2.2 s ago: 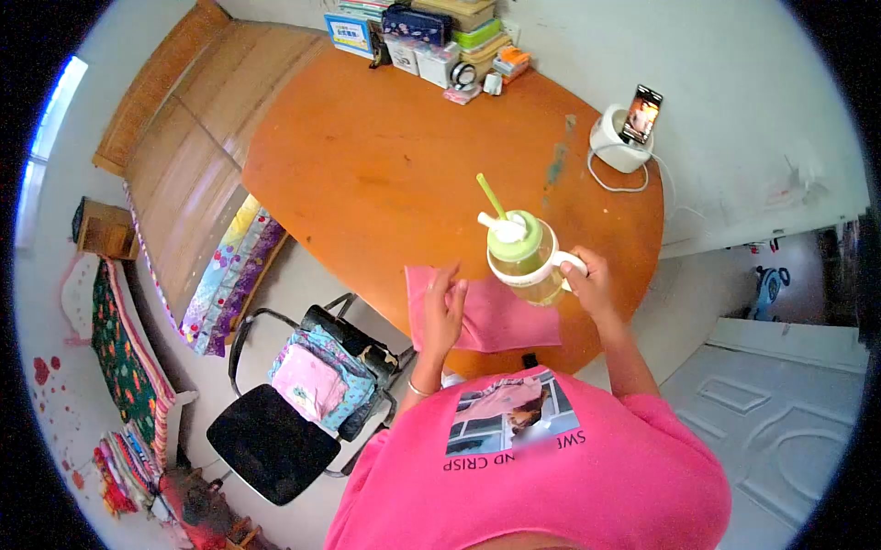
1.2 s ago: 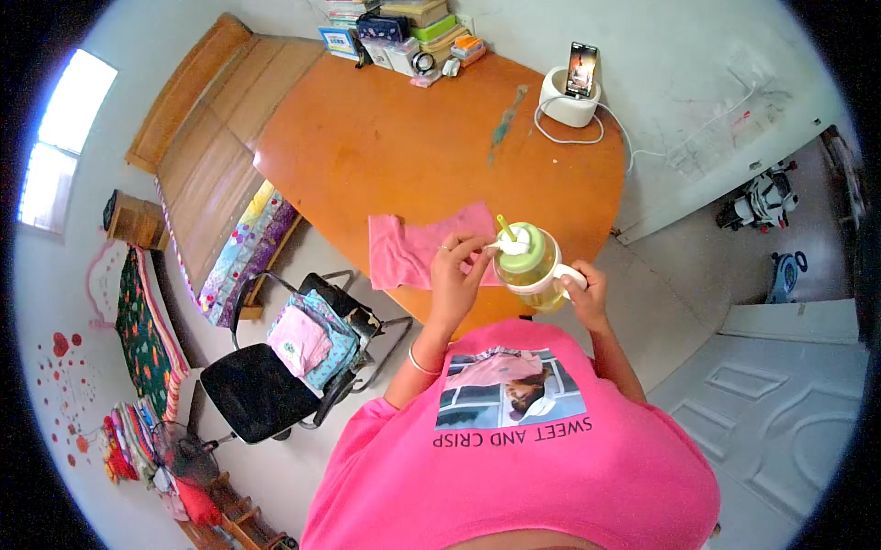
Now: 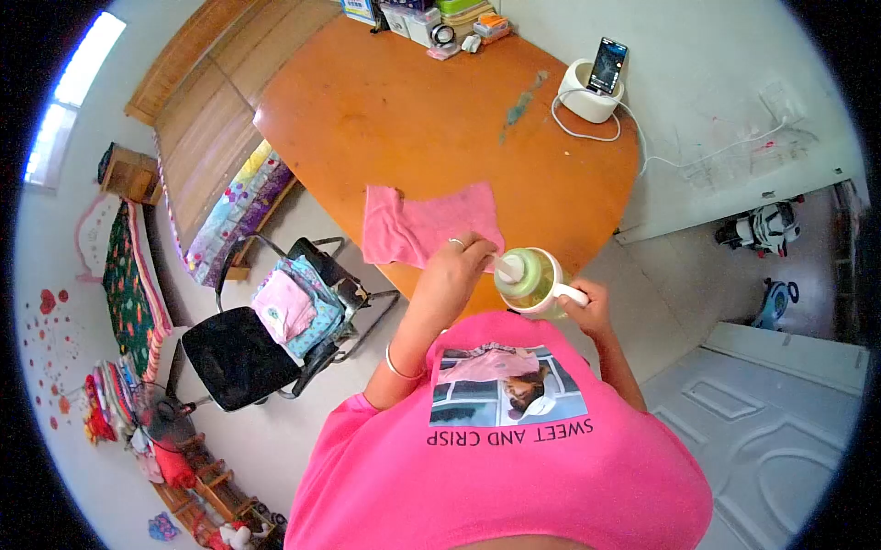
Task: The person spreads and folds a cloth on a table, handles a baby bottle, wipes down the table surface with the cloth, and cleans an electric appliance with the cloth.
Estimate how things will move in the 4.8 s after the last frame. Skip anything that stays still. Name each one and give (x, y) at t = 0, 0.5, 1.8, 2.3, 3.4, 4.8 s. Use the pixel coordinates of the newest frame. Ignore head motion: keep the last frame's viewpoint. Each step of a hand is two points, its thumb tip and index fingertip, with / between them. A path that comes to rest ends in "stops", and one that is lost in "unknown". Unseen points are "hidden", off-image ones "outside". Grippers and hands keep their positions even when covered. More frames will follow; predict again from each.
green baby bottle with white handle: (531, 283) (546, 260) (630, 132) stops
pink cloth: (429, 224) (429, 224) (540, 202) (481, 121) (404, 184) (360, 151)
left hand: (491, 259)/(494, 250) (460, 272)/(458, 252) (534, 252)/(523, 241) (486, 147)/(468, 130) (410, 210)/(387, 197) (370, 164)/(347, 160)
right hand: (558, 297)/(564, 296) (584, 262)/(581, 272) (556, 224)/(552, 197) (481, 129)/(489, 102) (401, 186)/(389, 158) (371, 156)/(369, 125)

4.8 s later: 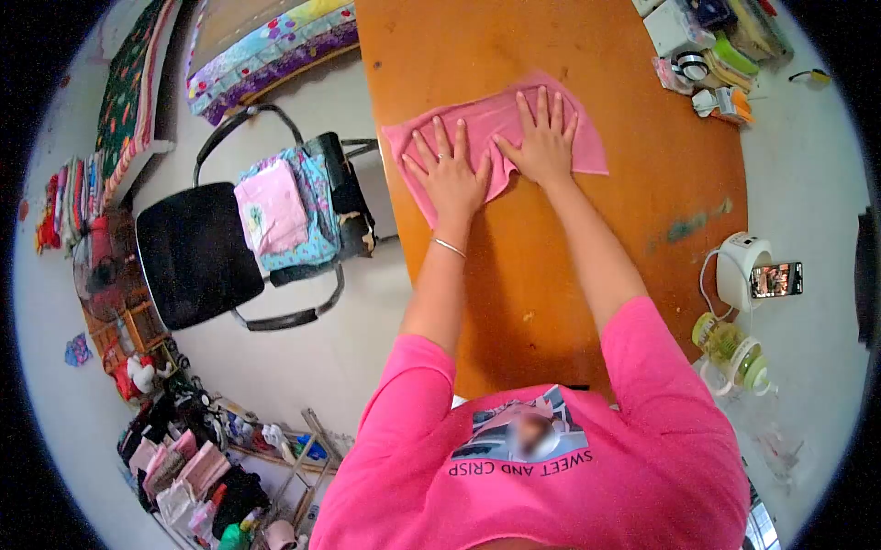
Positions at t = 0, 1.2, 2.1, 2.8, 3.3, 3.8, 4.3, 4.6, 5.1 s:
pink cloth: (493, 137) (690, 132) (757, 364) (712, 397) (750, 460) (771, 433) stops
smartphone: (776, 280) (776, 280) (776, 280) (776, 280) (765, 262) (776, 272) (759, 322) (749, 315) (749, 312)
white electric warmer with cord: (742, 271) (742, 271) (742, 271) (742, 271) (742, 271) (742, 271) (747, 271) (744, 252) (689, 199)
left hand: (489, 153)/(461, 121) (573, 153)/(551, 113) (652, 301)/(660, 266) (555, 340)/(542, 311) (647, 319)/(659, 295) (726, 290)/(730, 270) (748, 263)/(734, 239) (741, 241)/(723, 231) (673, 192)/(647, 192)
right hand: (496, 136)/(523, 92) (589, 139)/(608, 105) (668, 298)/(697, 281) (603, 337)/(613, 311) (777, 289)/(779, 284) (788, 296)/(786, 290) (763, 346)/(763, 341) (757, 337)/(755, 331) (752, 337)/(749, 328)

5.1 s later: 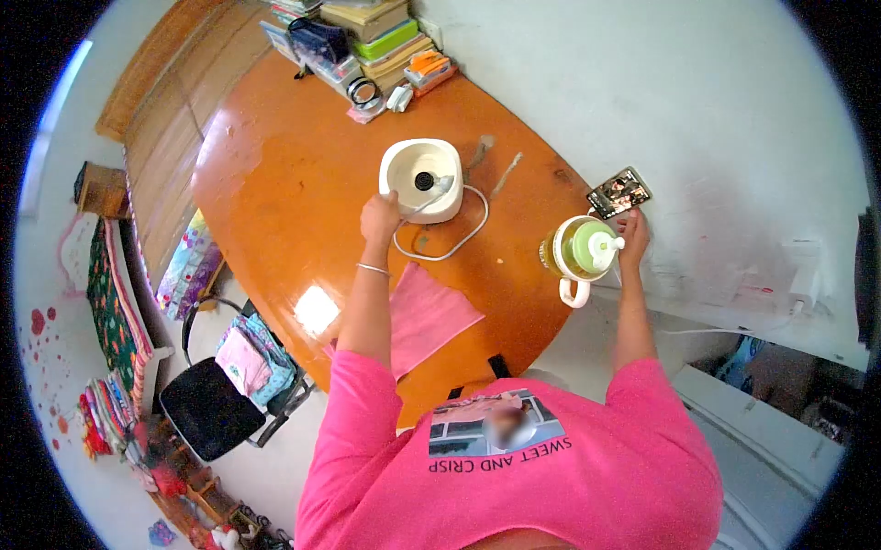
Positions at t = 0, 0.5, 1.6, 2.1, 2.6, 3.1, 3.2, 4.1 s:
pink cloth: (420, 319) (420, 319) (347, 405) (314, 369) (303, 385) (317, 381) (313, 381) (296, 407)
white electric warmer with cord: (421, 180) (350, 249) (341, 376) (344, 369) (346, 363) (341, 350) (344, 348) (352, 340)
left hand: (398, 191)/(391, 207) (327, 271)/(333, 282) (304, 404)/(295, 399) (378, 387)/(313, 362) (375, 387)/(312, 361) (371, 374)/(310, 357) stops
right hand: (631, 211)/(628, 206) (516, 318)/(513, 306) (435, 341)/(431, 322) (349, 357)/(346, 347) (357, 352)/(366, 345) (361, 346)/(366, 337) (358, 354)/(366, 346) (360, 375)/(364, 368)

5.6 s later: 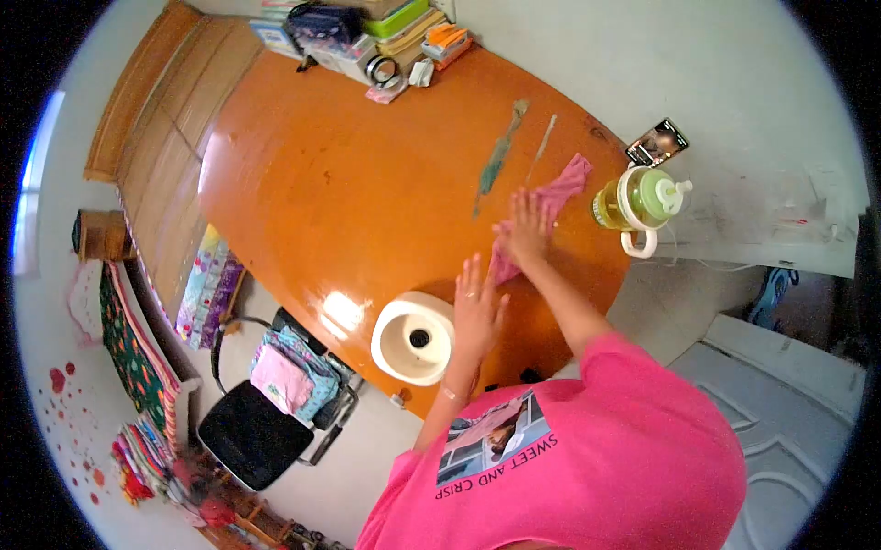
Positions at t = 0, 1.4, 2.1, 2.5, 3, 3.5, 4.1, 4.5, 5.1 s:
pink cloth: (542, 213) (531, 136) (584, 136) (574, 150) (572, 153) (568, 127) (547, 155) (543, 115) (473, 66)
left hand: (505, 296)/(491, 263) (481, 172)/(463, 147) (588, 146)/(592, 127) (576, 167)/(583, 151) (571, 169)/(578, 151) (565, 134)/(567, 119) (544, 174)/(546, 158) (533, 144)/(544, 125) (472, 85)/(466, 67)
right hand: (500, 222)/(514, 193) (527, 131)/(549, 119) (541, 248)/(541, 222) (540, 249)/(540, 222) (539, 250)/(541, 221) (540, 249)/(543, 220) (541, 247)/(542, 219) (527, 132)/(552, 121) (459, 80)/(472, 62)

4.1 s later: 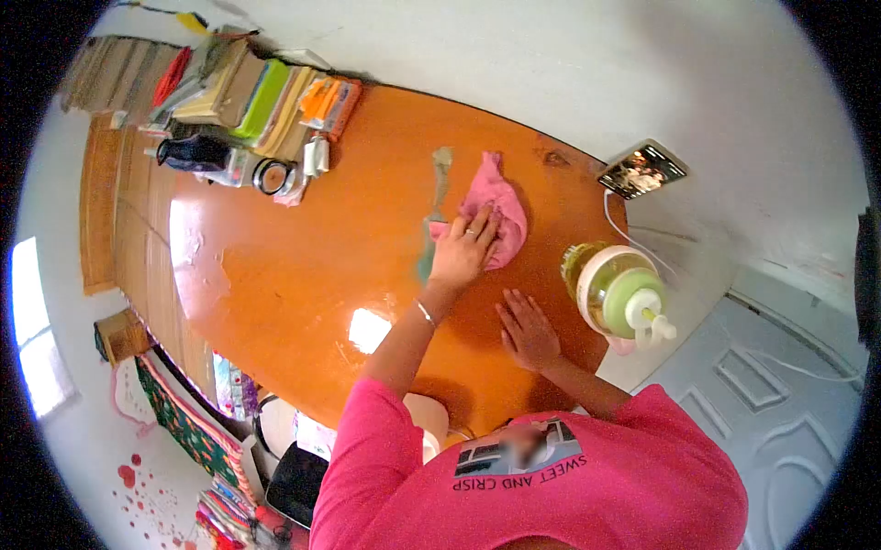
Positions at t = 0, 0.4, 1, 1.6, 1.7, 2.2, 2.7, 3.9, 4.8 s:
pink cloth: (491, 216) (474, 162) (372, 120) (386, 292) (411, 322) (494, 421) (492, 418) (377, 410) (381, 434)
white electric warmer with cord: (425, 422) (425, 422) (425, 422) (425, 422) (425, 422) (425, 422) (425, 422) (404, 435) (401, 440)
left hand: (493, 246)/(492, 218) (473, 204)/(481, 171) (381, 141)/(366, 119) (419, 305)/(393, 284) (444, 332)/(418, 310) (505, 466)/(500, 449) (439, 467)/(410, 461) (438, 453)/(370, 458) (438, 454)/(377, 451)
right hand: (506, 332)/(501, 301) (455, 203)/(486, 172) (358, 153)/(367, 118) (399, 326)/(389, 295) (429, 350)/(417, 323) (519, 423)/(513, 404) (493, 409)/(487, 398) (404, 430)/(404, 425) (375, 435)/(356, 420)

